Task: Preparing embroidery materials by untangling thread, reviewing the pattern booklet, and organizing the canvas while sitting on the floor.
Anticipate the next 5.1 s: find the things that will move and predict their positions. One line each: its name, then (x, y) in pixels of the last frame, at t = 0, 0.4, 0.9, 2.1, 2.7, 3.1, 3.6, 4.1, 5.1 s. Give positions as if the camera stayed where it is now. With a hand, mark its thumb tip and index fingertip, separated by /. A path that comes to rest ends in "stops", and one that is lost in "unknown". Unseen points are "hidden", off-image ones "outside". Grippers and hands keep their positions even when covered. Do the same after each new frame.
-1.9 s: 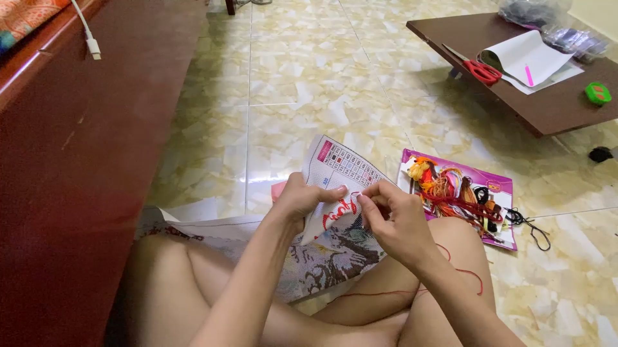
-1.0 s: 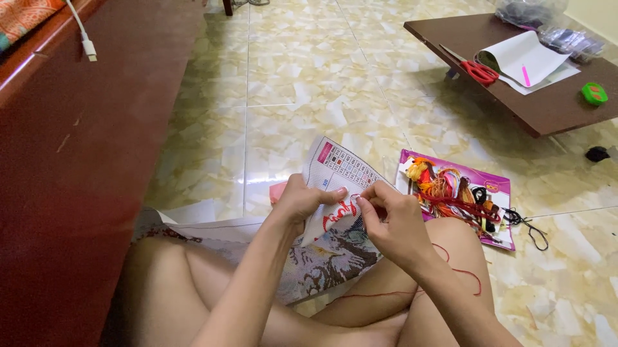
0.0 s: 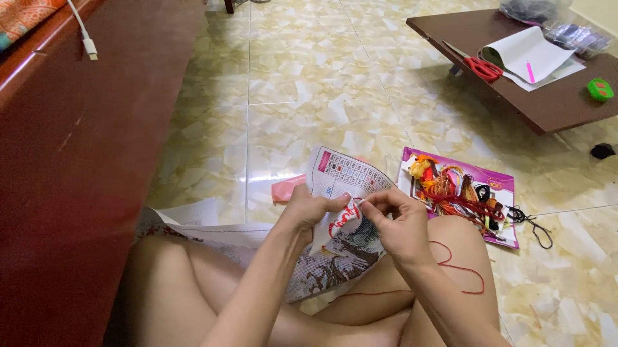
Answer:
left hand: (349, 197)/(335, 195) (348, 199)/(332, 195) (350, 195)/(338, 190) (347, 197)/(335, 192) (345, 198)/(331, 194) (345, 197)/(331, 193) (346, 201)/(331, 195) (347, 197)/(333, 191) (333, 198)/(320, 190)
right hand: (360, 205)/(362, 203) (358, 205)/(361, 203) (361, 201)/(363, 201) (359, 200)/(362, 200) (357, 201)/(361, 202) (358, 201)/(361, 201) (359, 203)/(363, 203) (357, 203)/(364, 201) (337, 194)/(342, 200)

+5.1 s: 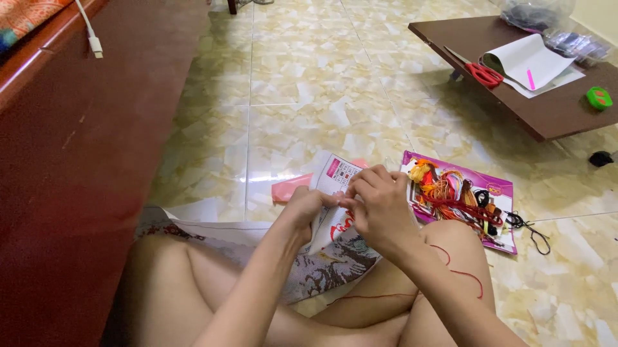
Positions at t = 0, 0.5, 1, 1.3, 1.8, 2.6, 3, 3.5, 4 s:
printed cross-stitch canvas: (324, 248) (327, 241) (307, 233) (310, 236) (310, 239) (319, 244) (322, 243) (314, 246) (292, 231)
red embroidery thread with needle: (452, 270) (390, 178) (400, 194) (354, 201) (347, 204) (357, 214) (356, 212) (349, 215) (354, 189)
left hand: (335, 200)/(323, 192) (324, 183)/(303, 186) (285, 176)/(283, 177) (315, 173)/(305, 175) (321, 178)/(307, 178) (335, 194)/(322, 192) (345, 201)/(328, 196) (334, 195)/(325, 194) (281, 184)/(266, 186)
right hand: (340, 196)/(345, 202) (448, 133)/(458, 129) (509, 191)/(522, 182) (361, 200)/(364, 195) (336, 208)/(345, 209) (366, 188)/(366, 207) (355, 192)/(361, 208) (347, 210)/(359, 233) (441, 190)/(455, 207)

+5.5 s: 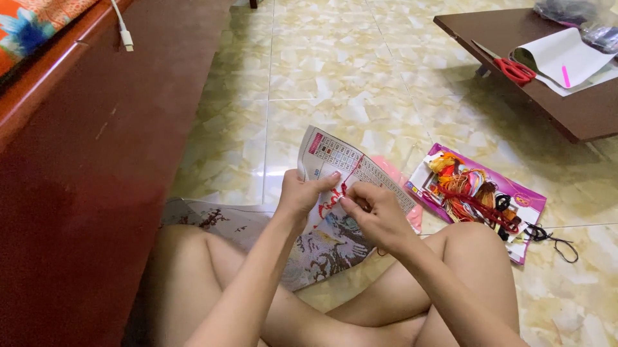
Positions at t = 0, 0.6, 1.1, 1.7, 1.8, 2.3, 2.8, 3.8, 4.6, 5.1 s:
printed cross-stitch canvas: (317, 229) (320, 233) (317, 223) (321, 222) (321, 225) (321, 227) (324, 227) stops
red embroidery thread with needle: (348, 188) (348, 199) (359, 233) (379, 259) (380, 247) (375, 228) (377, 237) (375, 244) (380, 246) (382, 232)
left hand: (339, 175)/(325, 173) (339, 181)/(328, 181) (316, 173)/(311, 175) (336, 164)/(312, 162) (343, 168)/(318, 166) (346, 170)/(325, 169) (350, 169)/(331, 169) (355, 174)/(343, 176) (356, 179)/(345, 175) (355, 174)/(344, 172)
right hand: (341, 202)/(347, 210) (356, 211)/(362, 229) (370, 241)/(393, 257) (384, 224)/(389, 201) (364, 203)/(371, 182) (359, 176)/(359, 178) (367, 171)/(365, 179) (353, 189)/(360, 189) (351, 202)/(360, 193) (390, 178)/(382, 185)

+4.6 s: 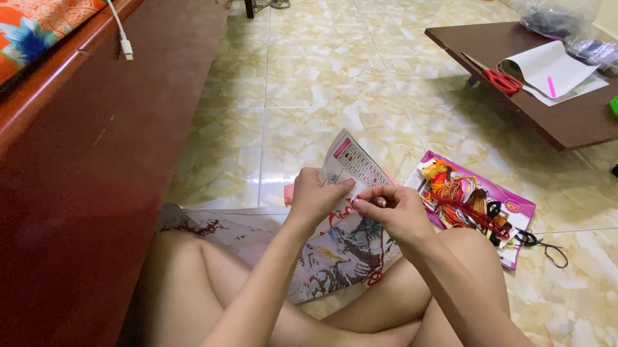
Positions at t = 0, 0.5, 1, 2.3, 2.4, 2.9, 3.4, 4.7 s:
printed cross-stitch canvas: (326, 240) (324, 236) (324, 237) (316, 227) (316, 228) (314, 230) (313, 233) (292, 214)
red embroidery thread with needle: (378, 253) (380, 239) (372, 238) (370, 197) (367, 200) (371, 195) (384, 197) (461, 255)
left hand: (353, 185)/(343, 182) (352, 180)/(342, 179) (354, 181)/(342, 178) (319, 173)/(320, 173) (321, 176)/(321, 174) (316, 175)/(315, 175) (316, 178)/(317, 179) (268, 165)/(262, 170)
right hand: (348, 208)/(357, 199) (388, 185)/(379, 192) (393, 180)/(382, 186) (447, 176)/(438, 180) (445, 178)/(440, 181) (441, 195)/(448, 176) (462, 207)/(508, 153) (572, 291)/(588, 277)

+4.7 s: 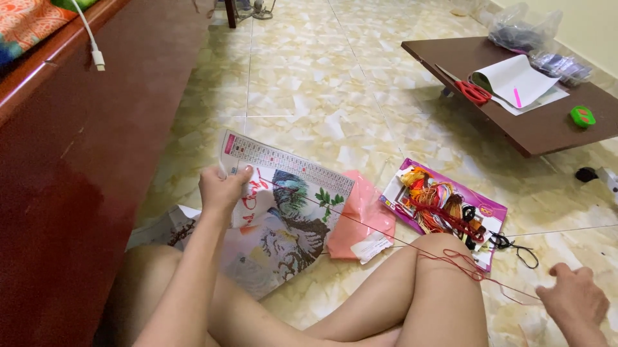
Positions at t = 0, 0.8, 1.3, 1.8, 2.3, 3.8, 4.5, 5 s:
printed cross-stitch canvas: (270, 220) (289, 239) (293, 238) (293, 239) (294, 240) (281, 228) (286, 230) (285, 232)
red embroidery thread with needle: (439, 256) (328, 208) (326, 219) (317, 224) (323, 232) (383, 261) (353, 272) (387, 276)
left hand: (246, 172)/(241, 177) (313, 190)/(328, 182) (329, 195)/(331, 194) (317, 179)/(317, 183) (317, 196)/(321, 189) (291, 186)/(285, 171) (304, 190)/(291, 150) (301, 193)/(271, 149)
right hand: (541, 287)/(555, 274) (369, 119)/(333, 140) (351, 128)/(329, 148) (332, 183)/(335, 184) (322, 180)/(328, 190) (390, 231)/(384, 232) (337, 201)/(331, 215) (301, 225)/(298, 233)

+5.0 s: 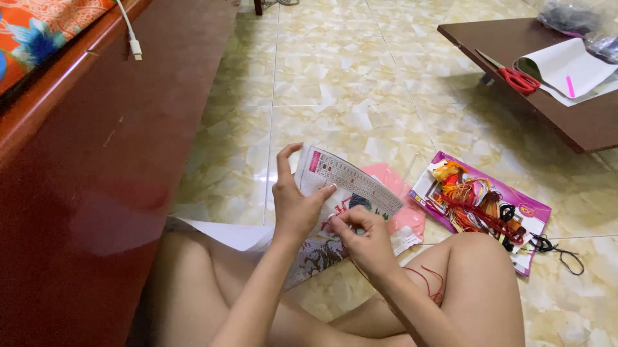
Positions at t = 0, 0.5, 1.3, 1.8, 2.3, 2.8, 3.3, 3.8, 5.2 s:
printed cross-stitch canvas: (315, 229) (311, 236) (322, 237) (323, 238) (325, 242) (320, 225) (322, 234) (319, 232) (314, 231)
red embroidery thread with needle: (423, 280) (371, 237) (349, 251) (346, 255) (347, 271) (314, 263) (375, 249) (389, 213) (397, 209)
left hand: (331, 189)/(301, 142) (307, 197)/(301, 201) (318, 196)/(318, 183) (325, 198)/(324, 189) (338, 193)/(331, 189) (314, 191)/(309, 197) (346, 163)/(322, 178) (329, 167)/(314, 176) (232, 169)/(236, 177)
right hand: (330, 222)/(327, 230) (375, 190)/(371, 200) (358, 202)/(360, 207) (366, 192)/(365, 198) (369, 192)/(379, 198) (320, 236)/(318, 236) (406, 165)/(399, 174) (433, 144)/(423, 158) (607, 225)/(615, 225)

